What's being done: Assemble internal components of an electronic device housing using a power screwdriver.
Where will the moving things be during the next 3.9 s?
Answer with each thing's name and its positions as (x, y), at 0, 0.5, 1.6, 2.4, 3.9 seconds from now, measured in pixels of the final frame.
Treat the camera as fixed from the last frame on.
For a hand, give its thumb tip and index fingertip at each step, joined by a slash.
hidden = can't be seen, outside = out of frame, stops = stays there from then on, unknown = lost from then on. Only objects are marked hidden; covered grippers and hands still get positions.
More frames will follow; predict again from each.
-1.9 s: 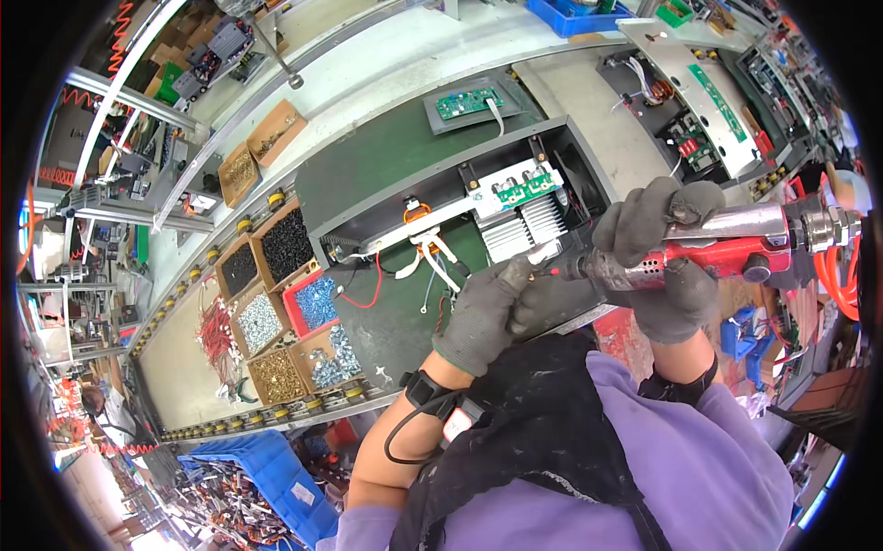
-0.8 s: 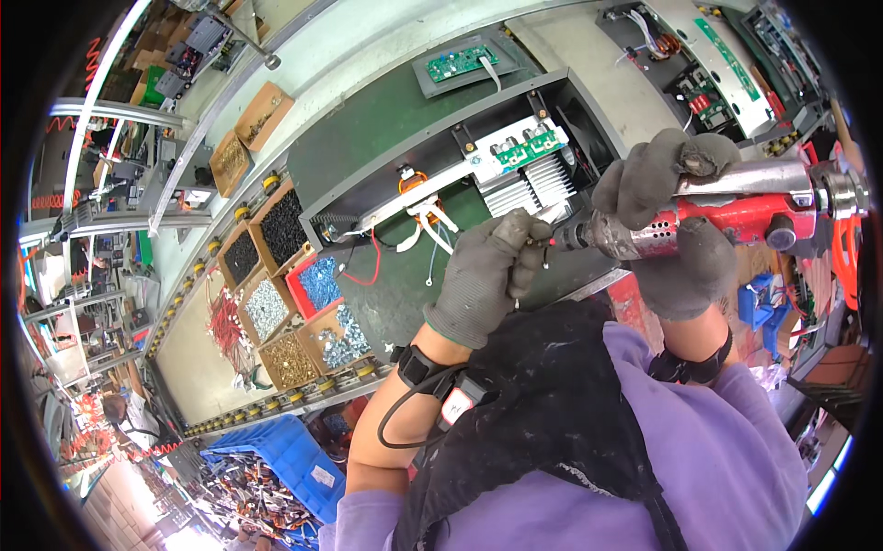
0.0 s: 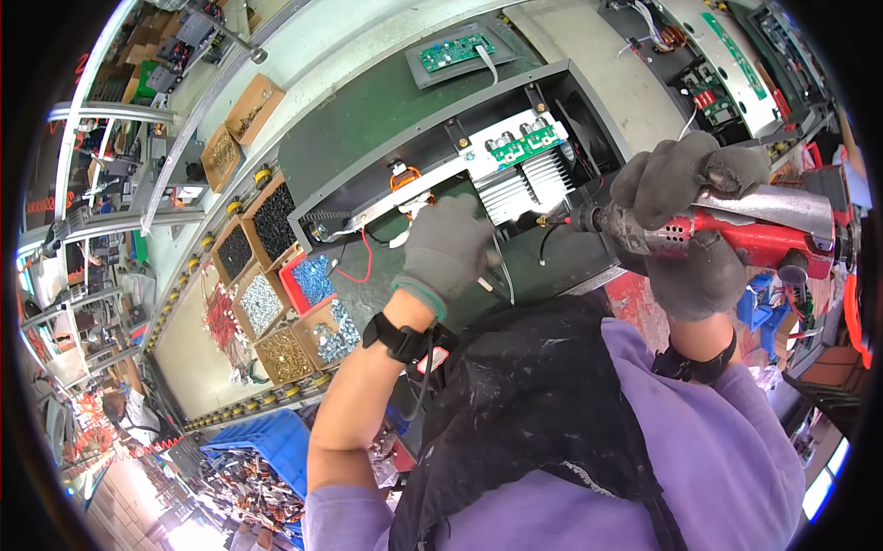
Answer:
red pneumatic screwdriver: (717, 231) (674, 166) (599, 92) (588, 107) (682, 257)
left hand: (495, 253)/(485, 235) (504, 264)/(502, 248) (502, 191)/(489, 190) (482, 149)/(470, 155) (489, 223)/(514, 222)
right hand: (700, 238)/(700, 168) (661, 175)/(645, 120) (546, 110)/(530, 73) (535, 100)/(518, 94) (633, 252)/(624, 153)

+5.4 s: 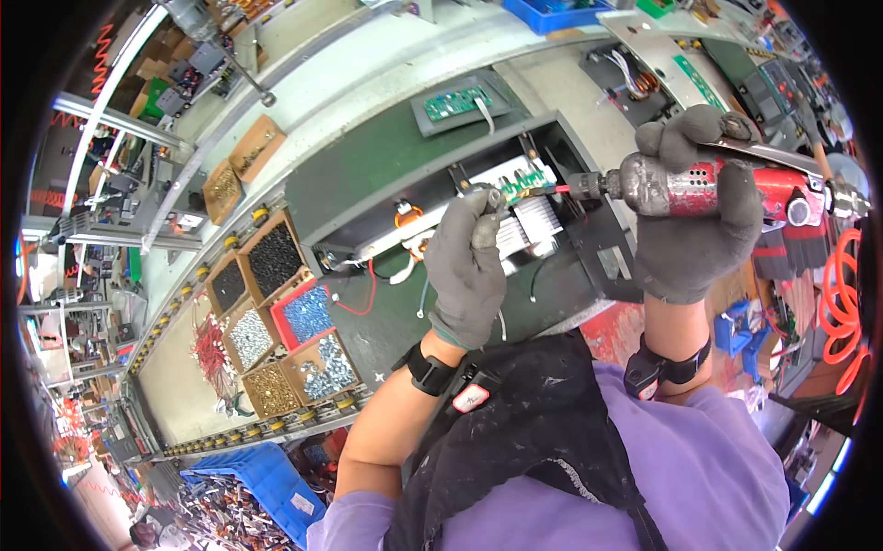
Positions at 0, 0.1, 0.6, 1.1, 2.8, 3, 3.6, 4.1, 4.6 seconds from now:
red pneumatic screwdriver: (704, 187) (681, 158) (631, 123) (628, 118) (585, 137) (590, 120) (719, 298) (658, 356) (653, 361)
dark gray device housing with heatsink and coil: (455, 193) (455, 193) (455, 193) (455, 193) (455, 193) (455, 193) (455, 193) (455, 193) (453, 218)
left hand: (494, 213)/(493, 201) (479, 205)/(478, 194) (454, 183)/(475, 190) (512, 205)/(506, 190) (495, 184)/(477, 184) (489, 181)/(477, 175) (443, 240)/(439, 229) (418, 249)/(410, 229) (368, 283)/(341, 269)
right hand: (741, 179)/(712, 121) (715, 139)/(687, 92) (662, 95)/(639, 72) (583, 117)/(583, 96) (552, 132)/(553, 117) (544, 133)/(543, 112) (670, 320)/(674, 297) (647, 358)/(665, 336) (618, 296)/(624, 280)

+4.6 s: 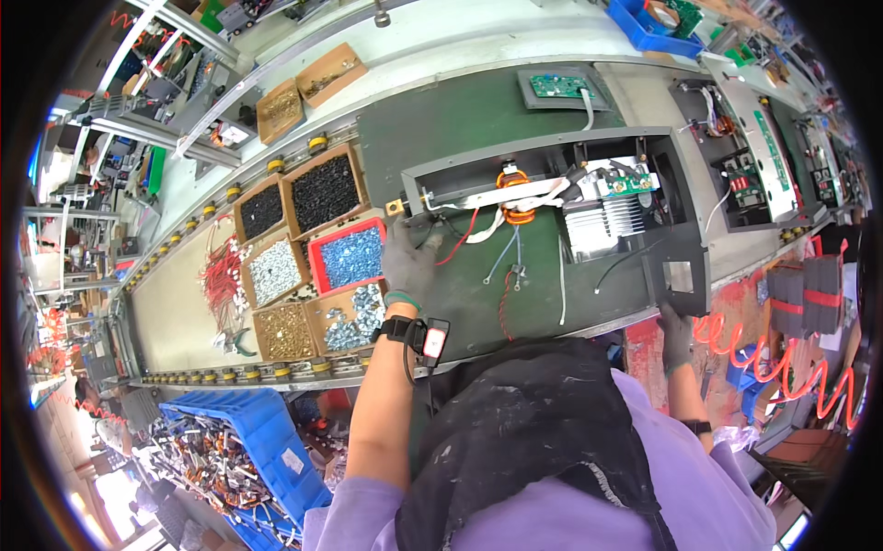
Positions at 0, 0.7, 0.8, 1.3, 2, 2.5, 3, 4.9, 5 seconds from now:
dark gray device housing with heatsink and coil: (559, 193) (568, 232) (563, 236) (557, 236) (473, 262) (487, 252) (476, 252) hidden hidden
left hand: (437, 237)/(409, 217) (411, 199)/(389, 176) (402, 219)/(379, 197) (470, 257)/(471, 253) (406, 297)/(392, 273) (442, 324)/(439, 305) (463, 362)/(457, 328) outside outside
right hand: (663, 309)/(669, 296) (724, 238)/(703, 246) (733, 246)/(706, 252) (708, 302)/(712, 272) (520, 297)/(509, 289) (599, 245)/(593, 240) (545, 280)/(538, 285) (361, 400)/(364, 387) (355, 406)/(357, 391)

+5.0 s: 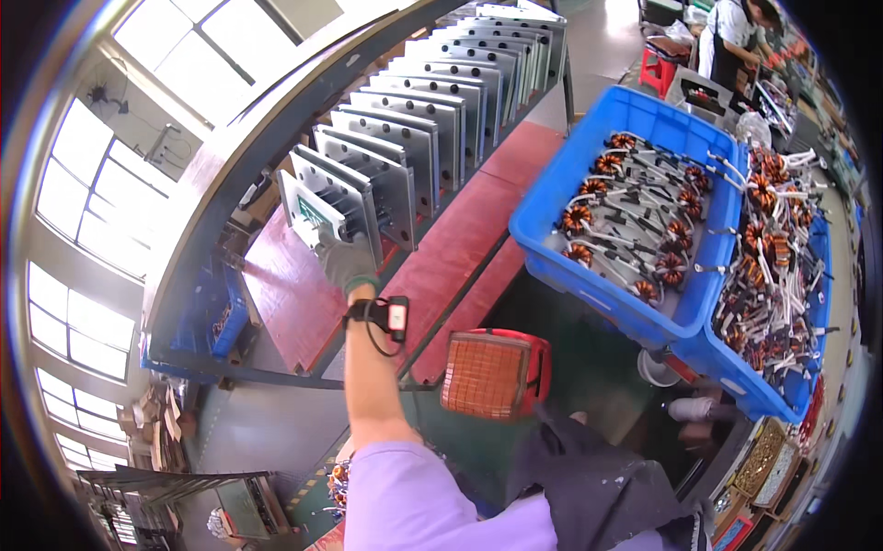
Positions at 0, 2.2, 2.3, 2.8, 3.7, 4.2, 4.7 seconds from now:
silver metal plate with green circuit board: (312, 220) hidden hidden hidden hidden hidden outside
right hand: (699, 502)/(698, 501) outside outside outside unknown

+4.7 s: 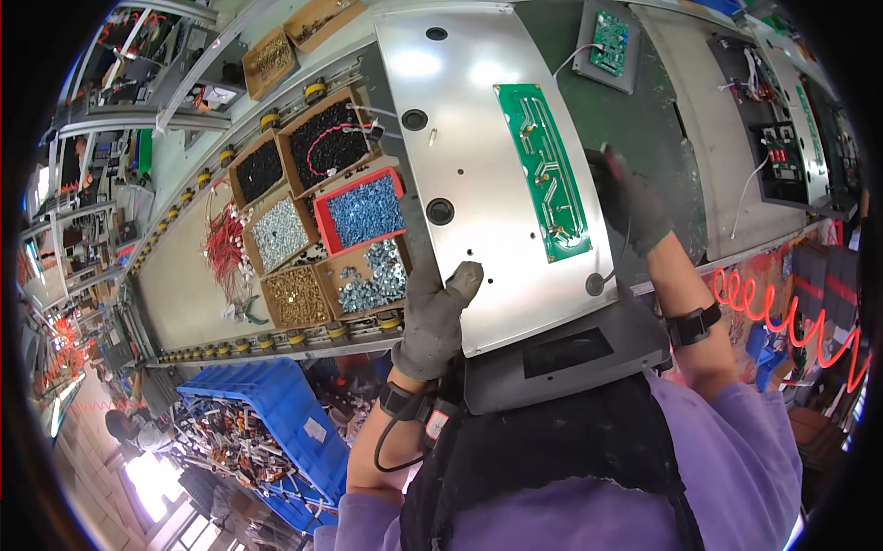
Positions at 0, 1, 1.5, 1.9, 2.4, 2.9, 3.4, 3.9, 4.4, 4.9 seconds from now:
red pneumatic screwdriver: hidden hidden hidden hidden hidden (711, 330) (723, 341) (524, 417) (443, 438) (474, 450)
left hand: (475, 271)/(463, 225) (482, 304)/(474, 293) (477, 319)/(466, 283) (484, 325)/(465, 286) (319, 294)/(309, 289) (277, 292)/(277, 280) (262, 316)/(259, 304) (324, 306)/(333, 302) (360, 352)/(389, 362) (399, 355)/(421, 364)
right hand: (594, 172)/(588, 163) (576, 144)/(563, 133) (570, 171)/(565, 163) (597, 208)/(570, 194) (639, 297)/(637, 286) (698, 366)/(699, 347) (692, 349)/(695, 337) (511, 439)/(529, 402) (423, 451)/(449, 414) (451, 458)/(478, 426)

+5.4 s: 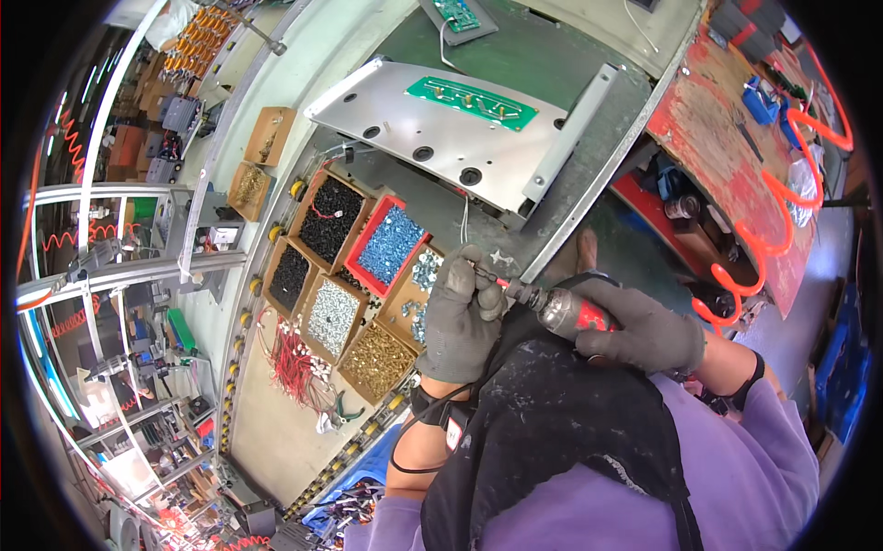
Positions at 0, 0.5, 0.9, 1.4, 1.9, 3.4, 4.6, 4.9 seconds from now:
red pneumatic screwdriver: (590, 318) (594, 243) (592, 242) (614, 230) (549, 62) (652, 278) (631, 296) (619, 305)
dark gray device housing with heatsink and coil: (552, 163) (552, 163) (552, 163) (552, 163) (552, 163) (521, 159) (530, 158) (530, 158)
silver metal plate with green circuit board: (448, 127) (448, 127) (448, 127) (448, 127) (449, 135) (420, 100) (427, 102) (427, 102)
brass screw: hidden (441, 210) (432, 236) (439, 203) (450, 26) (580, 202) hidden hidden
left hand: (453, 262)/(480, 258) (410, 213)/(460, 202) (412, 243)/(432, 228) (424, 215)/(447, 194) (487, 200)/(480, 214) (497, 206)/(470, 192) (507, 225)/(490, 208) (498, 235)/(484, 225)
right hand: (578, 349)/(571, 305) (592, 282)/(570, 233) (592, 284)/(560, 235) (619, 273)/(583, 222) (528, 52)/(535, 66) (644, 313)/(634, 272) (608, 331)/(629, 271) (600, 336)/(616, 282)

